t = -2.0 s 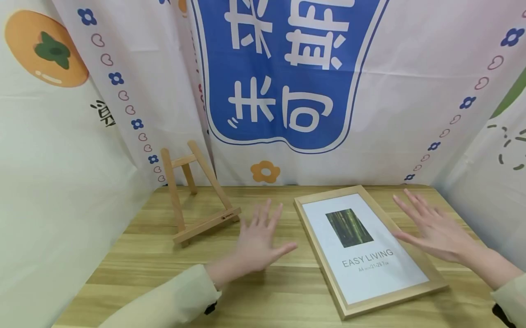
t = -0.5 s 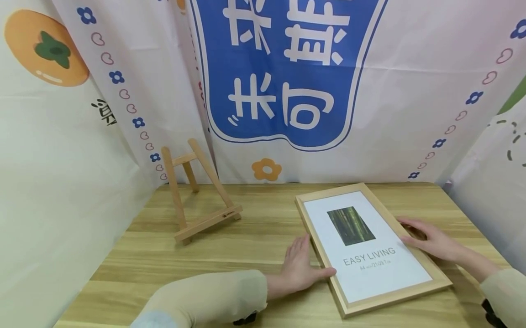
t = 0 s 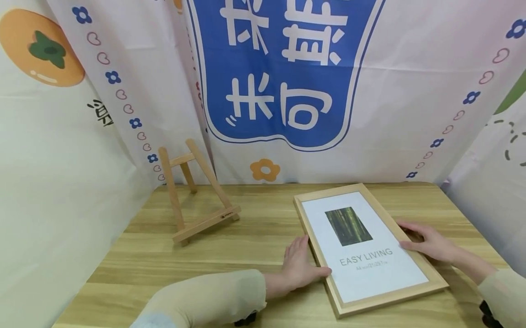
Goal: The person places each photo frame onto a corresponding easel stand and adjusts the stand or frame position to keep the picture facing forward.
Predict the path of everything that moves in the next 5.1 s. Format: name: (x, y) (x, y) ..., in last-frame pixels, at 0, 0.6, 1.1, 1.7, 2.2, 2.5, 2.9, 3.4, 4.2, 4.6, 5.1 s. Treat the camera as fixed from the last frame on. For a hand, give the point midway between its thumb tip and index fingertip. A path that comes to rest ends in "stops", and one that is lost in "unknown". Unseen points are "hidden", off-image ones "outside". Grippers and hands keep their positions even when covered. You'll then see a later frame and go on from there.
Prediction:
wooden photo frame with forest picture: (362, 243) (361, 243) (361, 242) (351, 233) (333, 219) (320, 210) (299, 199) (273, 188) (227, 172) (208, 164) (195, 158)
left hand: (311, 251) (311, 249) (308, 248) (298, 241) (278, 229) (266, 223) (246, 216) (221, 209) (176, 199) (158, 195) (144, 187)
right hand: (390, 232) (388, 234) (388, 234) (383, 225) (370, 211) (358, 202) (339, 191) (315, 182) (273, 168) (256, 160) (243, 153)

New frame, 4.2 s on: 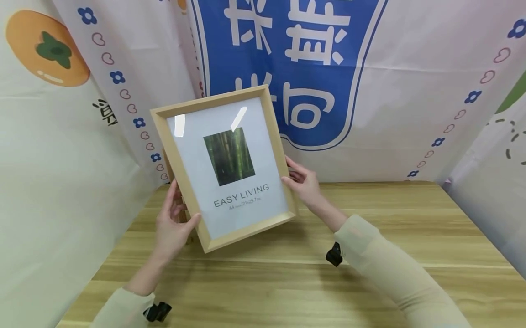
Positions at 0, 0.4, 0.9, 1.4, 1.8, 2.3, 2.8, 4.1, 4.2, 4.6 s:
wooden photo frame with forest picture: (231, 171) (212, 163) (199, 157) (189, 158) (184, 160) (182, 161) (184, 164) stops
small wooden easel stand: (198, 193) (198, 193) (198, 193) (198, 193) (198, 193) (198, 193) (198, 193) (198, 193) (198, 193) (209, 222)
left hand: (181, 198) (163, 193) (150, 186) (141, 186) (137, 188) (136, 188) (138, 192) (148, 208) (149, 212) (154, 218)
right hand: (276, 167) (259, 159) (246, 152) (236, 152) (230, 155) (227, 156) (226, 158) (244, 175) (243, 180) (232, 189)

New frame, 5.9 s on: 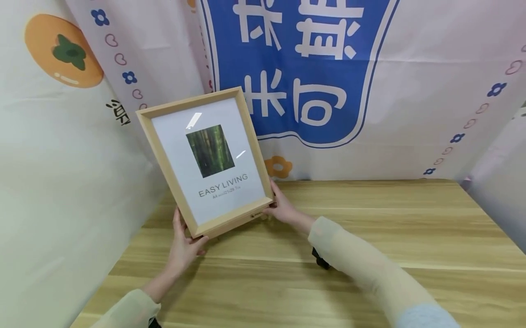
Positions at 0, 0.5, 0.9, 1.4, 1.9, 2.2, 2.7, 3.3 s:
wooden photo frame with forest picture: (212, 164) (231, 163) (249, 163) (275, 161) (296, 160) (305, 161) (316, 159) (318, 159)
small wooden easel stand: (235, 223) (252, 223) (267, 225) (288, 225) (304, 228) (308, 229) (317, 229) (318, 228)
left hand: (185, 222) (203, 221) (217, 219) (239, 215) (254, 212) (260, 210) (269, 207) (270, 207)
right hand: (258, 193) (276, 195) (293, 197) (316, 201) (335, 205) (342, 208) (353, 209) (354, 209)

